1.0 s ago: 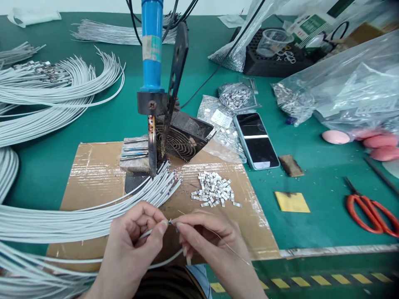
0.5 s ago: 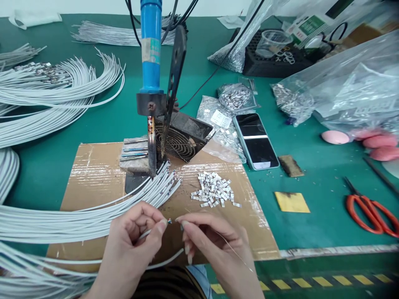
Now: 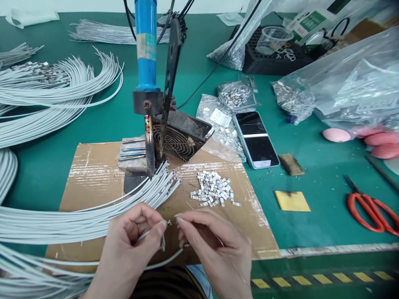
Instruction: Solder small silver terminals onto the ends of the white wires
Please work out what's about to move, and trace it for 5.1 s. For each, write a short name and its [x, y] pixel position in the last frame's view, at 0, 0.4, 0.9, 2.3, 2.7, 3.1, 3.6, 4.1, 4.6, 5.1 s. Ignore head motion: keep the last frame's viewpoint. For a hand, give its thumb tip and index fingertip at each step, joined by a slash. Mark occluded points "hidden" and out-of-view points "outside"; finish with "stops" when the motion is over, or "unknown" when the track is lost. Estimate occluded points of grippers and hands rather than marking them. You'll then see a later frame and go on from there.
thin solder wire: [223, 246] [219, 241] [218, 238] [186, 214] [188, 215] stops
white wire: [80, 263] [82, 259] [85, 257] [70, 241] [70, 239] [70, 237] [69, 236] [66, 237] stops
small silver terminal: [176, 218] [173, 226] [172, 223] [154, 183] [154, 181] stops
left hand: [172, 224]/[163, 231] [173, 227]/[166, 233] [174, 225]/[166, 232] [152, 187]/[146, 192] [153, 183]/[147, 190] [153, 182]/[146, 188] [152, 183]/[145, 187] [152, 181]/[146, 186] stops
right hand: [177, 219]/[175, 221] [173, 219]/[170, 219] [173, 218]/[168, 215] [168, 192]/[169, 205] [168, 190]/[171, 203] [168, 187]/[172, 200] [168, 187]/[171, 201] stops

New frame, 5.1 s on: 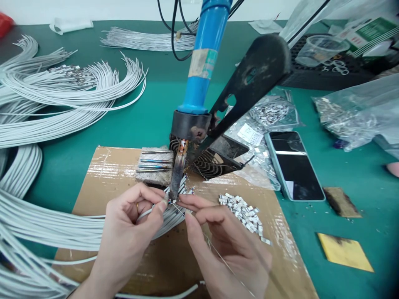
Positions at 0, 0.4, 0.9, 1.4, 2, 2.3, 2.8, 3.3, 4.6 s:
thin solder wire: [219, 255] [218, 254] [219, 254] [219, 255] [217, 254] [217, 255] [214, 254] [214, 254] [210, 254]
white wire: [79, 262] [82, 263] [80, 265] [79, 266] [76, 270] [78, 272] [80, 271] stops
right hand: [189, 211]/[191, 232] [189, 210]/[190, 230] [188, 210]/[189, 227] [187, 209]/[188, 226] [186, 210]/[188, 224] [185, 211]/[186, 225] [184, 210]/[184, 222] [184, 212]/[184, 223] [181, 212]/[180, 219]

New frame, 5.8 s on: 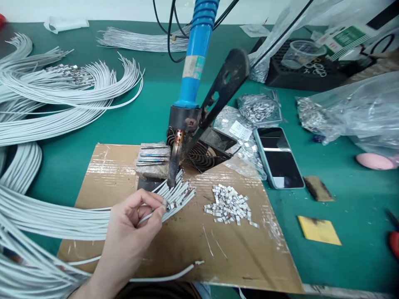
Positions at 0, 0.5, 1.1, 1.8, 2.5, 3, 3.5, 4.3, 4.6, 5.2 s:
thin solder wire: hidden hidden hidden outside [233, 285] [233, 292] [245, 295] [228, 289] [240, 285] [244, 274]
white wire: [84, 262] outside outside stops
white wire: hidden hidden hidden [88, 262] [83, 264] [86, 266] [87, 269] [91, 265] [93, 261] [93, 254]
small silver terminal: [171, 205] outside stops
small silver terminal: hidden hidden hidden [222, 227] [178, 256] [181, 256] [188, 266] [185, 254] [188, 258] [193, 241]
left hand: [168, 206]/[163, 213] [166, 280]/[179, 291] [123, 234]/[130, 234] [176, 245]/[173, 258] [173, 243]/[170, 263] [178, 249]/[170, 271] [177, 256]/[177, 278] [188, 246]/[176, 255] [183, 245]/[177, 253] [177, 241]/[174, 248]

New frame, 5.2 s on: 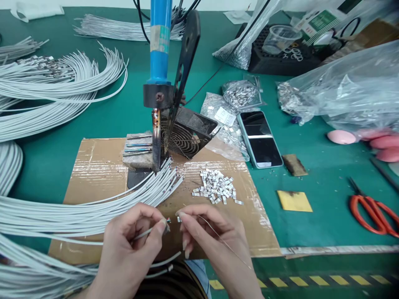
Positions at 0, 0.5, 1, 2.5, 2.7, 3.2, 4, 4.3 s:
thin solder wire: [223, 241] [214, 238] [214, 242] [196, 217] [195, 214] [196, 212] stops
white wire: [81, 242] [82, 237] [83, 237] [137, 196] [136, 194] [135, 191] [132, 189] [132, 189]
small silver terminal: [179, 219] [171, 220] [170, 221] [162, 181] [162, 181] [161, 177] stops
left hand: [165, 222]/[163, 230] [170, 223]/[165, 228] [171, 222]/[163, 229] [159, 185]/[155, 191] [159, 184]/[155, 189] [157, 179]/[154, 185] [156, 176]/[151, 181] [153, 175]/[151, 182]
right hand: [178, 212]/[178, 217] [172, 213]/[169, 213] [171, 217]/[168, 212] [178, 190]/[180, 202] [177, 188]/[179, 201] [176, 185]/[179, 199] [173, 182]/[176, 196] [173, 182]/[176, 195]

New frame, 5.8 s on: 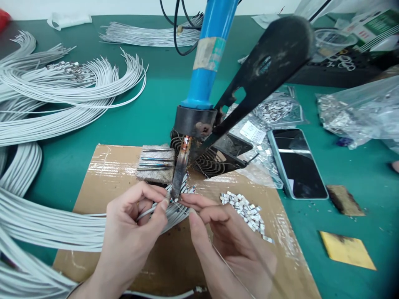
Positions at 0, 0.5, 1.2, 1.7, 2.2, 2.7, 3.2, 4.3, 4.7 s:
right hand: [192, 210]/[195, 230] [192, 209]/[193, 228] [191, 208]/[193, 226] [189, 210]/[192, 226] [189, 210]/[191, 225] [189, 210]/[191, 226] [188, 210]/[188, 223] [187, 208]/[186, 221] [186, 209]/[187, 218]

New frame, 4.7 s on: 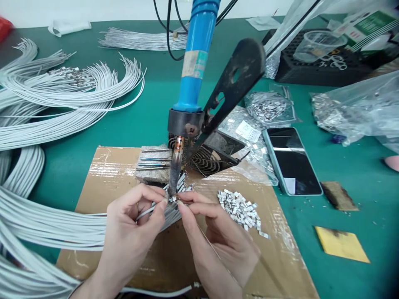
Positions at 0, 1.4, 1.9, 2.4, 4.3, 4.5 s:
yellow sponge pad: [342, 244] [336, 244] [234, 217] [169, 223] [378, 269] [378, 269]
thin solder wire: [211, 248] hidden hidden [224, 255] hidden [264, 286]
white wire: [143, 213] [96, 269] [61, 281] hidden hidden hidden
white wire: hidden hidden hidden hidden outside [158, 290]
small silver terminal: [174, 199] [195, 280] [153, 264] hidden hidden hidden
left hand: [166, 199]/[168, 206] [177, 274]/[180, 290] [146, 255]/[150, 256] [153, 217]/[160, 209] outside [183, 269]/[177, 283]
right hand: [183, 206]/[184, 214] [339, 238]/[367, 259] [248, 221]/[256, 216] [185, 212]/[184, 212] [251, 245]/[248, 251] [214, 221]/[211, 221]

